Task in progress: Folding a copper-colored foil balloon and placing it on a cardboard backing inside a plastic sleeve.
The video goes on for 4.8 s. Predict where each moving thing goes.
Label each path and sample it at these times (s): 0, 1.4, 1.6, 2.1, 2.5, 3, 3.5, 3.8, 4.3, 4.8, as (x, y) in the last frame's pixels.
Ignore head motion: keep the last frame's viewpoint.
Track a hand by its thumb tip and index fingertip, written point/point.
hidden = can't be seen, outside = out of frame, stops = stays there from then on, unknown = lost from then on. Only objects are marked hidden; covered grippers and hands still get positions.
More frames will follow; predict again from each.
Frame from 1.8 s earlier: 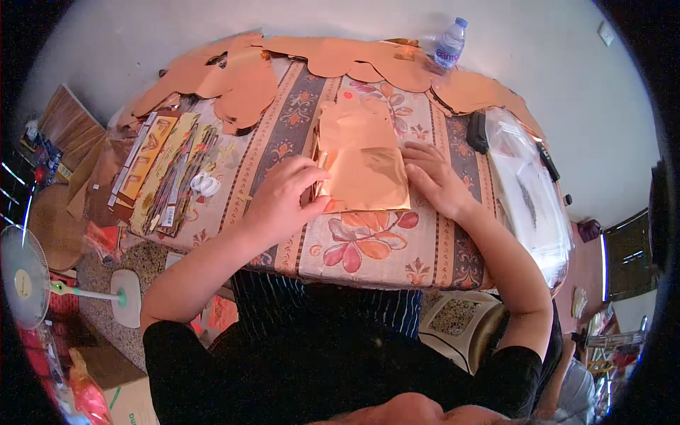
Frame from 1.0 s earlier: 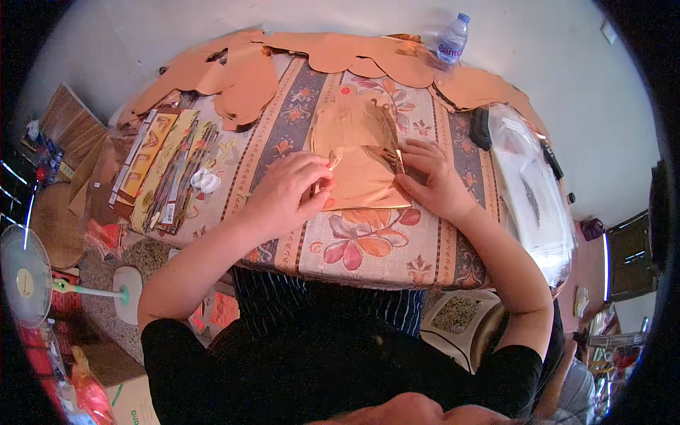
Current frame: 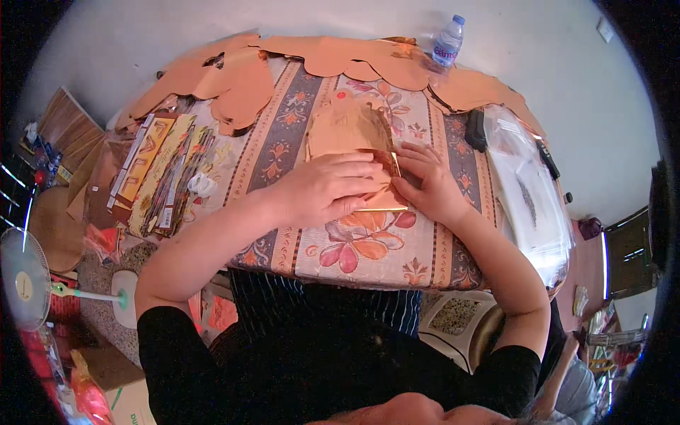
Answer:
left hand: (357, 202)/(373, 184) (360, 206)/(377, 180) (355, 207)/(377, 181) (356, 206)/(378, 175) (362, 209)/(378, 173) (324, 154)/(330, 138) (296, 177)/(307, 165) (301, 175)/(312, 164) (322, 159)/(316, 122) (324, 171)/(321, 158)
right hand: (399, 182)/(394, 157) (404, 205)/(409, 214) (409, 208)/(418, 212) (381, 210)/(392, 163) (373, 192)/(384, 143) (361, 200)/(375, 148) (361, 199)/(375, 147) unknown

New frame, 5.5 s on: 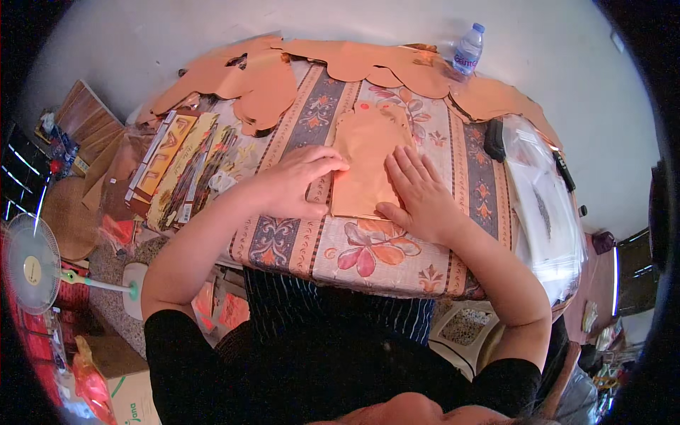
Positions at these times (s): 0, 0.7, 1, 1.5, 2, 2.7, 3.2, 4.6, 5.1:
copper foil balloon: (368, 163) (369, 163) (370, 163) (368, 159) (369, 162) (372, 171) (371, 179) (373, 217) (364, 220)
left hand: (327, 208)/(344, 166) (345, 173)/(338, 155) (341, 142)/(324, 138) (348, 136)/(335, 138) (346, 134)/(338, 136) (340, 150)/(337, 148) (338, 156)/(332, 159) (343, 245)/(358, 215) (342, 248)/(360, 219)
right hand: (380, 206)/(394, 156) (380, 206)/(393, 155) (380, 205)/(394, 156) (380, 205)/(393, 155) (383, 200)/(394, 154) (404, 154)/(402, 152) (403, 164)/(404, 164) (408, 188)/(394, 164) (374, 216)/(377, 170)

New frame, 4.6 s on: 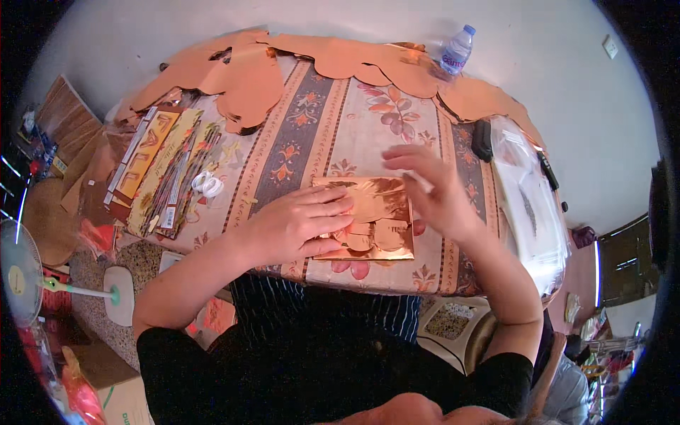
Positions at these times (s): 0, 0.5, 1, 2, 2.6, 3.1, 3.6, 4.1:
copper foil balloon: (365, 218) (356, 221) (358, 220) (364, 218) (365, 221) (366, 211) (365, 197) (366, 196)
left hand: (335, 246)/(350, 215) (334, 249)/(353, 220) (300, 197)/(319, 181) (333, 248)/(352, 206) (337, 247)/(353, 206) (335, 248)/(347, 170) (334, 248)/(332, 158) (331, 249)/(327, 155)
right hand: (401, 188)/(388, 164) (365, 216)/(369, 169) unknown

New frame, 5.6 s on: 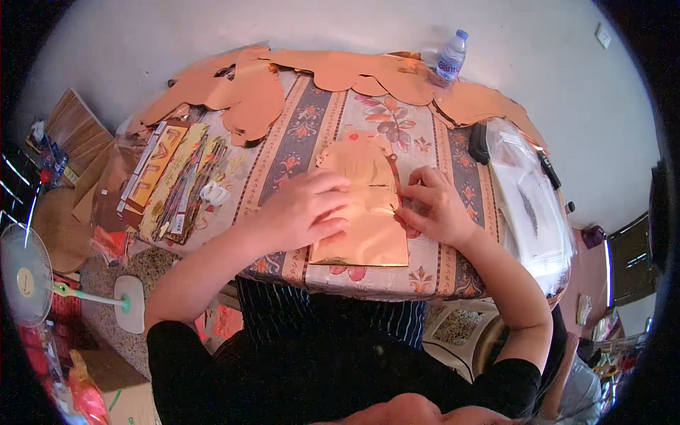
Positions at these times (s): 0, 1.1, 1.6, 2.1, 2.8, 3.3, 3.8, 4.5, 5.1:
left hand: (338, 221)/(346, 196) (344, 230)/(353, 202) (342, 230)/(353, 202) (342, 229)/(352, 201) (344, 229)/(351, 201) (345, 232)/(352, 204) (322, 176)/(314, 144) (327, 182)/(320, 180) (327, 184)/(321, 179)
right hand: (404, 213)/(403, 192) (393, 183)/(403, 180) (413, 189)/(410, 182) (413, 204)/(401, 187) (389, 182)/(400, 179) (389, 184)/(397, 179) (392, 181)/(391, 175) (395, 180)/(387, 169) (393, 190)/(394, 178)

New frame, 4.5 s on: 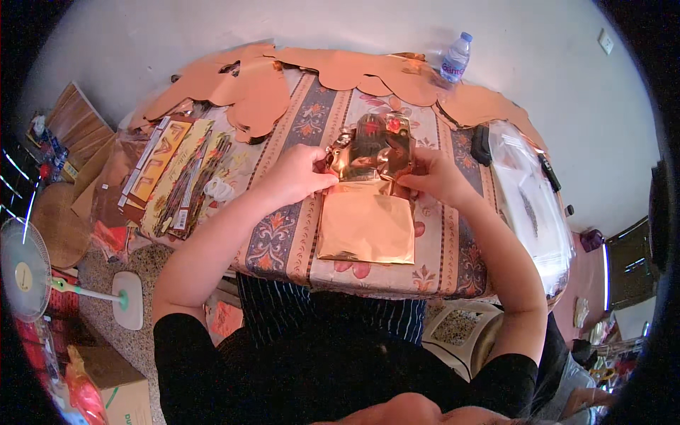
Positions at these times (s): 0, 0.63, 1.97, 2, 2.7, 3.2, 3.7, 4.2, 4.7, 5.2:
copper foil balloon: (368, 194) (366, 202) (370, 230) (370, 230) (361, 228) (361, 229) (359, 234) (356, 267) (350, 224) (371, 146)
left hand: (332, 180)/(326, 178) (332, 182)/(326, 177) (345, 257)/(359, 221) unknown
right hand: (400, 179)/(392, 169) (397, 190)/(399, 178) (404, 197)/(398, 175) (393, 205)/(389, 175) (369, 232)/(382, 184) (369, 233)/(383, 185) (368, 239)/(376, 187) (362, 273)/(362, 216) (424, 191)/(405, 168) (385, 167)/(375, 171)

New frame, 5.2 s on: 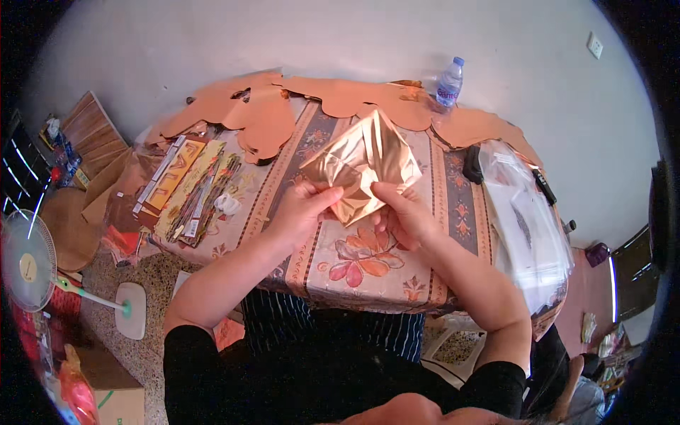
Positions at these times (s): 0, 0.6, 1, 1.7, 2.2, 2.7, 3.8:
copper foil balloon: (363, 167) (381, 165) (382, 168) (382, 161) (379, 159) (383, 164) (442, 134)
printed cardboard backing card: (180, 183) (180, 183) (180, 183) (180, 183) (161, 188) (165, 183) (314, 168)
left hand: (338, 190)/(344, 190) (254, 165)/(251, 149) (221, 160)/(215, 137) (219, 154)/(211, 128) (207, 143)/(204, 128) (198, 143)/(197, 143) (295, 140)/(298, 131)
right hand: (377, 185)/(368, 190) (395, 184)/(389, 197) (395, 183)/(391, 195) (393, 179)/(391, 181) (392, 179)/(390, 178) (393, 182)/(390, 183) (451, 155)/(443, 150)

